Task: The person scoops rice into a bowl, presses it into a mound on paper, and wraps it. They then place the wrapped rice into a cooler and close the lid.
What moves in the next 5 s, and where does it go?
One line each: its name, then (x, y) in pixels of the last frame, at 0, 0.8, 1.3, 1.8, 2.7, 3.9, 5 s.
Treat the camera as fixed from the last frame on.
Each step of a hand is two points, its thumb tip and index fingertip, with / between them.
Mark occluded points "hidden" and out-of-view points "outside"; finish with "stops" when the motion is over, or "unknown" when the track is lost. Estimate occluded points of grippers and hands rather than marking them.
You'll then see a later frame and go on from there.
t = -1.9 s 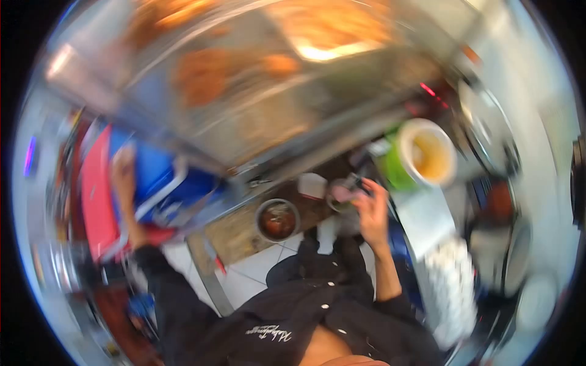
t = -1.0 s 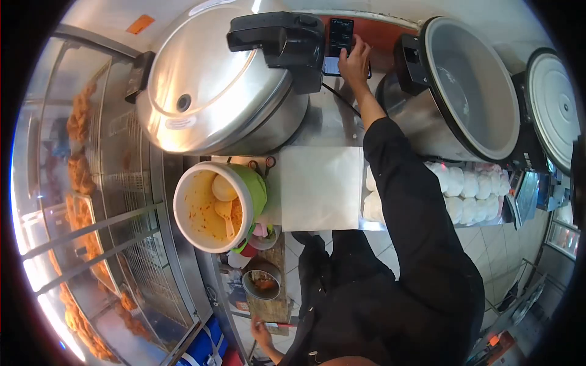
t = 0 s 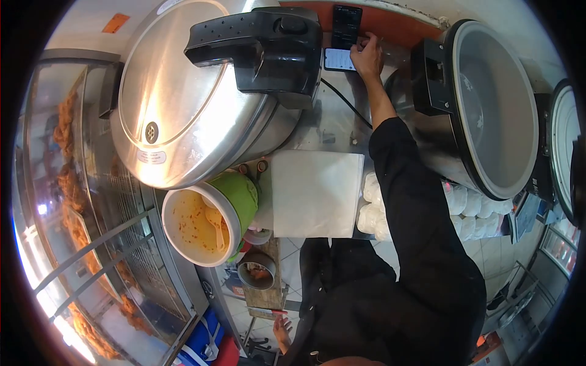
small white bowl: (210, 201) (210, 201) (210, 201) (210, 201) (204, 223) (152, 255) (162, 250)
left hand: (279, 316)/(279, 311) (283, 317)/(282, 313) (277, 309)/(277, 306) (236, 283)/(239, 275) (177, 279)/(175, 269) (154, 269)/(149, 245) (165, 264)/(158, 241)
right hand: (353, 43)/(368, 31) (350, 46)/(366, 32) (354, 44)/(366, 35) (179, 275)/(183, 271) (201, 217)/(204, 214) (227, 227)/(228, 219) (235, 224)/(238, 218)

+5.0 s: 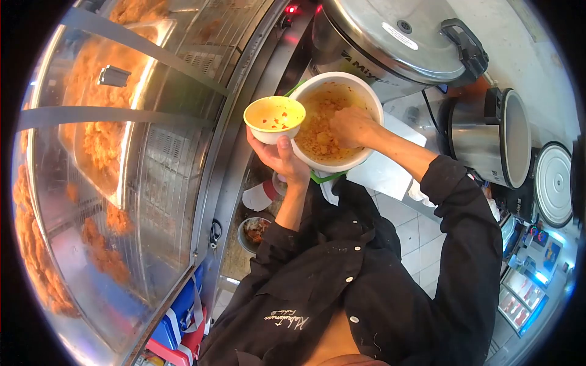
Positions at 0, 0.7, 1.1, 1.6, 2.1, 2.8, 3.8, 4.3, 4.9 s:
small white bowl: (275, 119) (276, 119) (278, 140) (337, 131) (335, 129) (319, 126) (272, 123) (271, 124) (299, 148)
plastic rice paddle: hidden (313, 135) (327, 129) (361, 126) (376, 112) (351, 117) (323, 135) (315, 140) (358, 122)
left hand: (282, 135)/(251, 115) (278, 135)/(258, 114) (286, 157)/(251, 123) (347, 150)/(322, 114) (351, 151)/(317, 105) (335, 146)/(292, 103) (300, 124)/(269, 114) (299, 127)/(267, 113) (316, 163)/(284, 127)
right hand: (345, 136)/(348, 132) (334, 131)/(341, 132) (354, 126)/(353, 127) (374, 132)/(383, 138) (418, 125)/(412, 124) (383, 149)/(383, 131) (310, 131)/(305, 125) (335, 141)/(331, 134) (391, 125)/(392, 127)

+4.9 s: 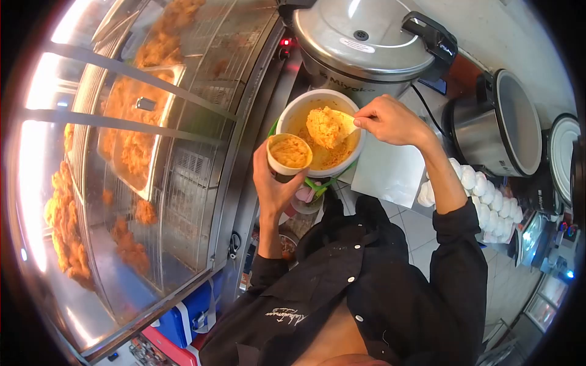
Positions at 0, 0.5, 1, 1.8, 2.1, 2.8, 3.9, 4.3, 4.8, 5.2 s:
small white bowl: (288, 154) (313, 138) (304, 137) (294, 134) (291, 134) (289, 122) (370, 189) (400, 201) (401, 189) (383, 174)
plastic rice paddle: (333, 125) (317, 133) (329, 127) (330, 112) (325, 122) (319, 115) (338, 136) stops
left hand: (303, 165)/(273, 137) (331, 149)/(297, 120) (328, 147)/(295, 117) (317, 143)/(282, 116) (316, 141)/(277, 116) (314, 135)/(285, 106) (412, 201)/(401, 140) (370, 177)/(362, 169) (351, 193)/(349, 183) (362, 179)/(367, 170)
right hand: (360, 121)/(366, 124) (343, 157)/(345, 155) (358, 126)/(362, 135) (355, 114)/(355, 130) (352, 122)/(355, 133) (349, 117)/(351, 133) (426, 188)/(393, 160) (443, 188)/(413, 165) (433, 174)/(416, 161) (386, 166)/(396, 152)

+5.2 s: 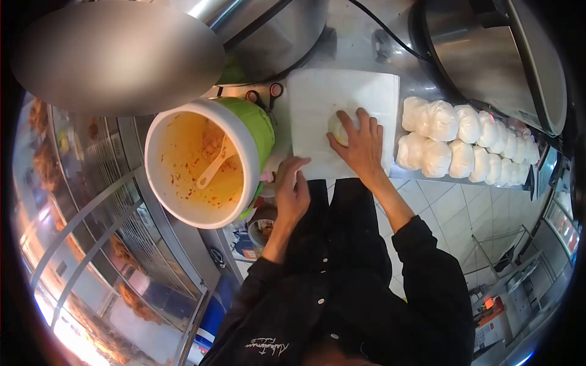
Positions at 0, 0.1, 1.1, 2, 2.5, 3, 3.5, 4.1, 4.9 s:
small white bowl: (342, 128) (343, 126) (342, 120) (195, 147) (230, 132) stops
left hand: (300, 172)/(303, 159) (307, 162)/(309, 147) (323, 154)/(313, 124) (327, 178)/(328, 158) (330, 174)/(332, 162) (332, 150)/(334, 144) (353, 165)/(358, 138) (357, 158)/(358, 127) (358, 157)/(357, 125)
right hand: (334, 135)/(342, 112) (333, 133)/(340, 110) (332, 138)/(340, 111) (191, 236)/(144, 207) (333, 181)/(336, 163) (360, 159)/(364, 150) (362, 120)/(368, 116) (359, 96)/(361, 72) (360, 120)/(357, 111)

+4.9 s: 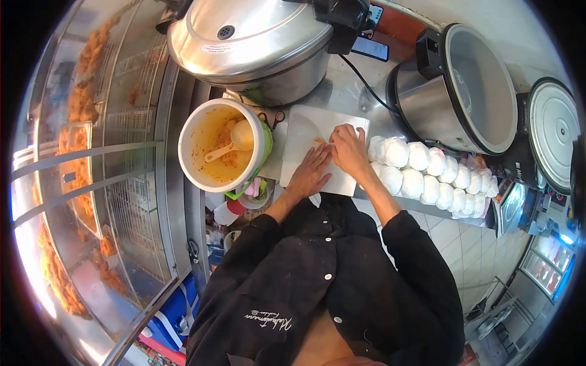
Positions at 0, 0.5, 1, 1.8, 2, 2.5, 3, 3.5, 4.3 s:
white paper wrapper with rice portion: (324, 143) (324, 143) (325, 141) (324, 142) (328, 144) (327, 151) (328, 154) (328, 154) (323, 152)
left hand: (330, 174)/(332, 149) (327, 170)/(331, 148) (309, 146)/(311, 130) (292, 132)/(287, 115) (317, 144)/(328, 128) (322, 146)/(329, 137) (321, 155)/(330, 148) (317, 160)/(329, 150) (302, 156)/(304, 151)
right hand: (334, 145)/(333, 138) (338, 140)/(339, 137) (334, 134)/(332, 122) (341, 138)/(340, 133) (341, 140)/(339, 136) (321, 180)/(321, 163) (318, 176)/(325, 155) (338, 163)/(336, 151) (343, 163)/(342, 160)

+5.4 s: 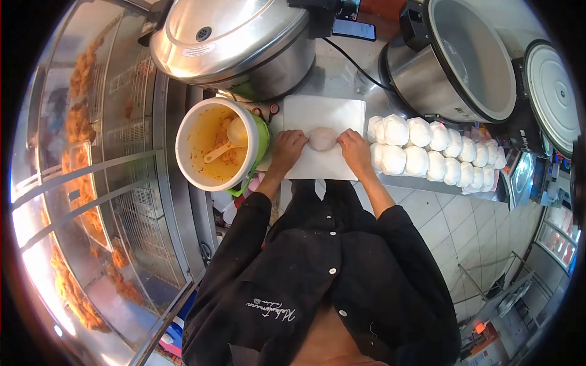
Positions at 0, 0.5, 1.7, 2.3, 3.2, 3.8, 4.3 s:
white paper wrapper with rice portion: (321, 139) (321, 138) (335, 122) (380, 128) (246, 264) (194, 355) (171, 337)
left hand: (306, 141)/(305, 139) (307, 152)/(306, 136) (315, 129)/(312, 119) (369, 135)/(363, 108) (256, 267)/(242, 242) (191, 359)/(187, 356) (166, 340)/(168, 342)
right hand: (340, 140)/(341, 139) (336, 142)/(335, 137) (340, 111)/(353, 111) (376, 128)/(398, 115) (229, 270)/(220, 242) (213, 341)/(199, 331) (205, 334)/(198, 331)

